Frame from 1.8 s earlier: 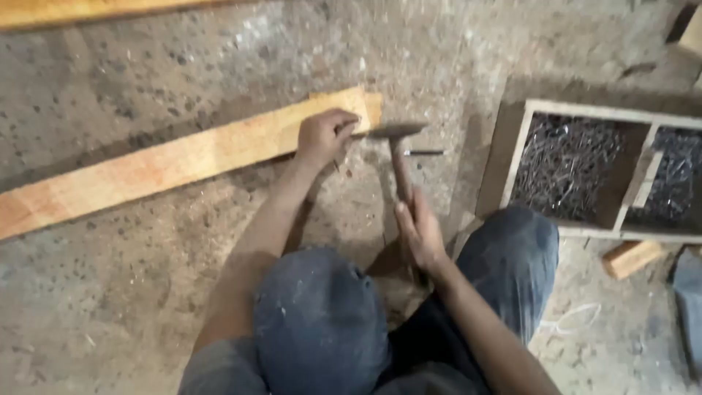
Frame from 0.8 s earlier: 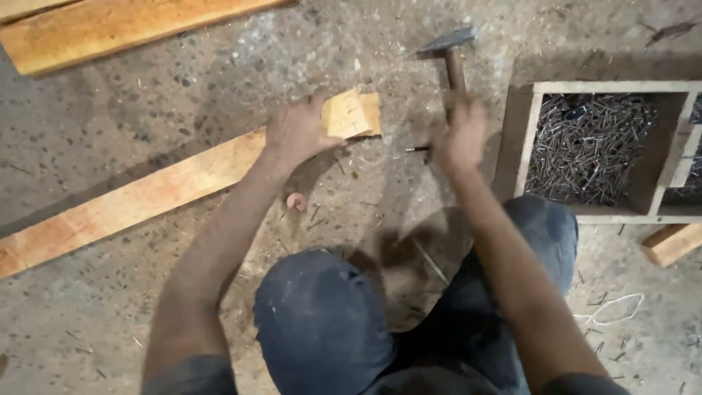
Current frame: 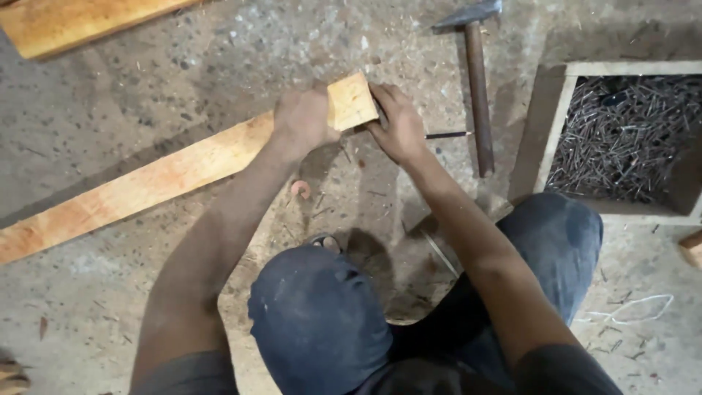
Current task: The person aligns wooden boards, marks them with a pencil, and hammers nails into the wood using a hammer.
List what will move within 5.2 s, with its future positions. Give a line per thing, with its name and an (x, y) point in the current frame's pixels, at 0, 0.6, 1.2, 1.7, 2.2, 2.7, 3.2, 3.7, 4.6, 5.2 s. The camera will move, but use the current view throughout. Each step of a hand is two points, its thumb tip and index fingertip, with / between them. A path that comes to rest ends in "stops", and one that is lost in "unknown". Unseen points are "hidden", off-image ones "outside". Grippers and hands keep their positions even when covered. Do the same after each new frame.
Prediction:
hammer with wooden handle: (477, 77) (477, 77) (477, 77) (477, 77) (477, 77) (477, 77) (480, 61) (383, 166) (378, 170) (352, 183)
long wooden plank: (186, 168) (194, 162) (194, 162) (194, 162) (194, 162) (188, 166) (207, 158) (203, 176) (188, 173) (181, 190)
small wooden block: (371, 113) (346, 139) (347, 130) (348, 130) (351, 127) (359, 119) (354, 128) (354, 128) hidden hidden
left hand: (332, 142)/(318, 109) (322, 149)/(317, 145) (323, 141)/(319, 139) (322, 140)/(317, 139) (323, 140)/(315, 137) (336, 138)/(308, 77) (329, 131)/(298, 80) (325, 129)/(312, 108) (336, 126)/(320, 106) (346, 158)/(358, 169)
right hand: (366, 121)/(369, 85) (365, 129)/(371, 100) (371, 123)/(379, 109) (370, 117)/(377, 104) (373, 119)/(377, 107) (371, 110)/(376, 99) (469, 87)/(485, 77) (405, 182)/(401, 191) (402, 182)/(398, 182) (365, 201)/(369, 198)

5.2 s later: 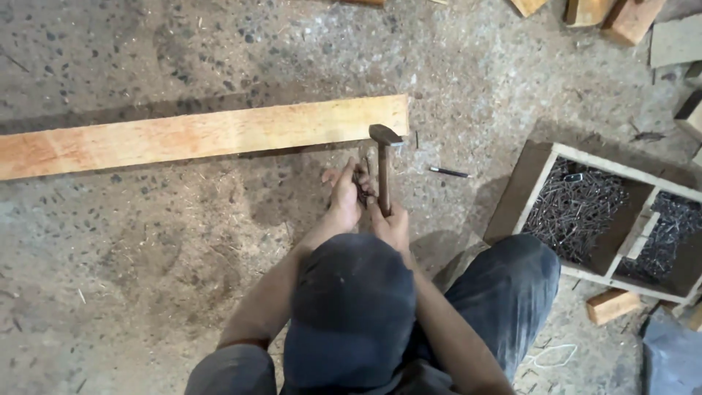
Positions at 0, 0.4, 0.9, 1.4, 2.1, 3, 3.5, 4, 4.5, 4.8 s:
hammer with wooden handle: (384, 171) (414, 160) (392, 138) (374, 146) (331, 106) (384, 140) (378, 157) (401, 147) (396, 149) (395, 140)
long wooden plank: (203, 134) (203, 134) (203, 134) (194, 136) (186, 138) (183, 133) (194, 137) stops
handful of nails: (361, 189) (363, 183) (346, 118) hidden hidden hidden (353, 170) (350, 153) (347, 132) hidden
left hand: (353, 159)/(362, 171) (374, 179)/(376, 177) (355, 114)/(354, 108) (334, 98)/(332, 108) (320, 97)/(328, 108) (324, 91)/(327, 111) (343, 143)/(350, 153) (344, 139)/(352, 146) (355, 130)/(357, 124) (354, 127)/(356, 123)
right hand: (370, 198)/(370, 198) (386, 183)/(383, 191) (398, 173)/(386, 187) (392, 178)/(385, 194) (374, 150)/(386, 160) (401, 162)/(405, 178) (368, 188)/(371, 198) (379, 179)/(379, 183) (400, 182)/(386, 189) (403, 176)/(393, 194)

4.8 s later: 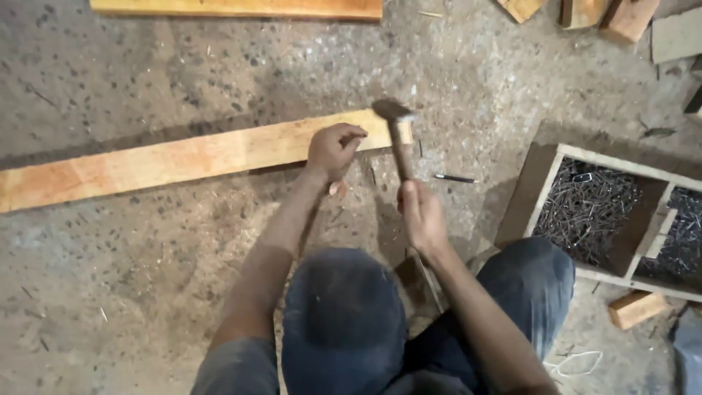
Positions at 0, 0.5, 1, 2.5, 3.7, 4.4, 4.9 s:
hammer with wooden handle: (399, 148) (423, 182) (390, 171) (420, 144) (415, 163) (410, 156) (411, 152)
long wooden plank: (203, 157) (202, 150) (189, 163) (224, 144) (215, 157) stops
handful of nails: hidden hidden hidden (383, 114) hidden hidden (365, 128)
left hand: (360, 138)/(362, 134) (335, 103)/(338, 124) (345, 115)/(352, 127) (391, 112)/(391, 106) (358, 111)/(363, 99) (383, 169)/(384, 168) (376, 128)/(374, 122)
right hand: (410, 183)/(401, 202) (409, 210)/(405, 199) (394, 191)/(391, 196) (426, 169)/(418, 178) (418, 186)/(408, 205) (403, 187)/(407, 194) (417, 184)/(405, 193)

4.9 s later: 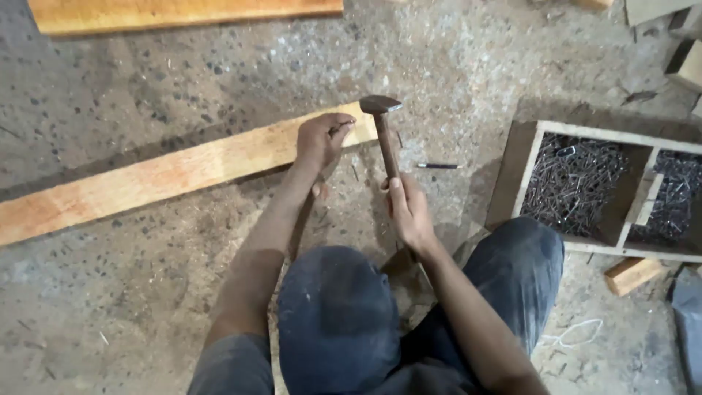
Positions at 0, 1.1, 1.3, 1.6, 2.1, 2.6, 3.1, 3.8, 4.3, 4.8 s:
hammer with wooden handle: (387, 148) (427, 144) (390, 143) (400, 167) (381, 228) stops
long wooden plank: (192, 167) (190, 163) (184, 167) (184, 169) (195, 176) (284, 156) (474, 115) (472, 104) (472, 104) (470, 114)
small rectangular wooden block: outside outside outside outside outside outside outside (368, 126) (293, 245) (249, 240)
left hand: (351, 127)/(349, 120) (336, 106)/(337, 117) (334, 105)/(335, 110) (333, 109)/(334, 114) (262, 175)/(275, 188) (258, 225)/(268, 239) (274, 169)/(282, 176) (321, 192)/(322, 184) (281, 246)/(282, 245) (226, 256)/(233, 247)
right hand: (395, 181)/(385, 190) (426, 176)/(408, 182) (403, 168)/(405, 179) (399, 191)/(394, 186) (343, 194)/(351, 157) (471, 112)/(471, 93) outside (386, 153)/(381, 138) (331, 230)/(321, 215) (309, 187)/(296, 151)

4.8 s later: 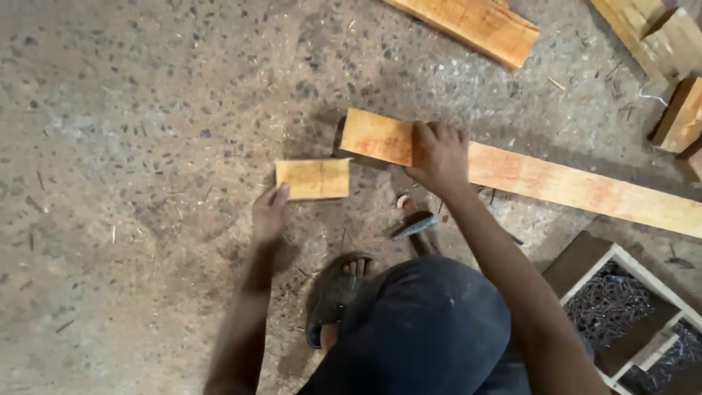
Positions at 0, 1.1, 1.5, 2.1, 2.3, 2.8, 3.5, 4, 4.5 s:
hammer with wooden handle: (419, 237) (419, 237) (419, 237) (419, 237) (419, 237) (419, 237) (426, 237) (411, 205) (410, 198)
long wooden plank: (526, 177) (530, 165) (522, 166) (507, 155) (506, 155) (499, 149) (533, 177) stops
small rectangular wooden block: (314, 179) (341, 122) (343, 125) (344, 113) (343, 115) (343, 112) hidden hidden hidden
handful of nails: hidden hidden hidden hidden (331, 144) hidden hidden (395, 202) (385, 196)
left hand: (281, 183)/(288, 178) (358, 140)/(355, 100) (356, 147)/(350, 114) (347, 142)/(345, 131) (342, 140)/(341, 131) (346, 140)/(344, 130) (349, 184)/(357, 187) (387, 171)/(388, 180) (376, 170)/(387, 178)
right hand: (403, 160)/(417, 121) (382, 148)/(391, 103) (385, 150)/(394, 105) (385, 150)/(394, 104) (386, 148)/(393, 102) (391, 149)/(400, 99) (423, 243)/(445, 238) (396, 217)/(398, 218) (394, 205)/(396, 208)

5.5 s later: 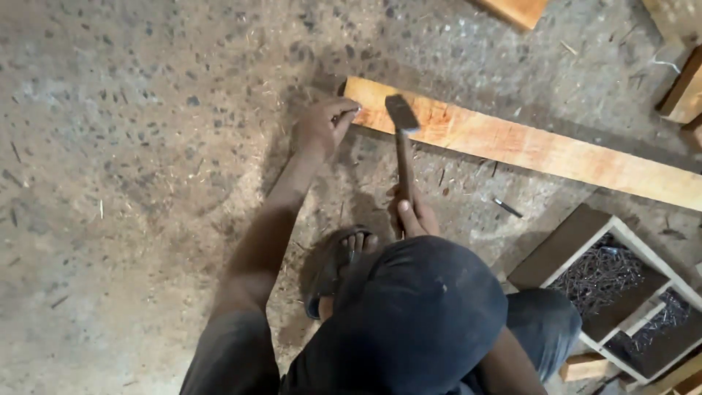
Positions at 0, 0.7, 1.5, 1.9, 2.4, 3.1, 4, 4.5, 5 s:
hammer with wooden handle: (405, 159) (385, 145) (437, 143) (408, 157) (402, 142) (441, 118) (414, 114) (416, 120) (395, 126)
handful of nails: (340, 117) (337, 117) hidden hidden hidden hidden (351, 96) hidden hidden
left hand: (356, 114)/(356, 108) (354, 110)/(355, 100) (363, 124)/(366, 74) (352, 124)/(359, 87) (350, 119)/(324, 82) (369, 130)/(383, 141) (366, 90)/(366, 84) (368, 94)/(370, 89) (358, 130)/(358, 65)
right hand: (401, 201)/(393, 196) (395, 182)/(386, 199) (422, 178)/(414, 180) (402, 180)/(402, 179) (394, 184)/(394, 193) (402, 160)/(401, 164) (417, 158)/(408, 174) (420, 165)/(408, 172) (419, 159)/(412, 165)

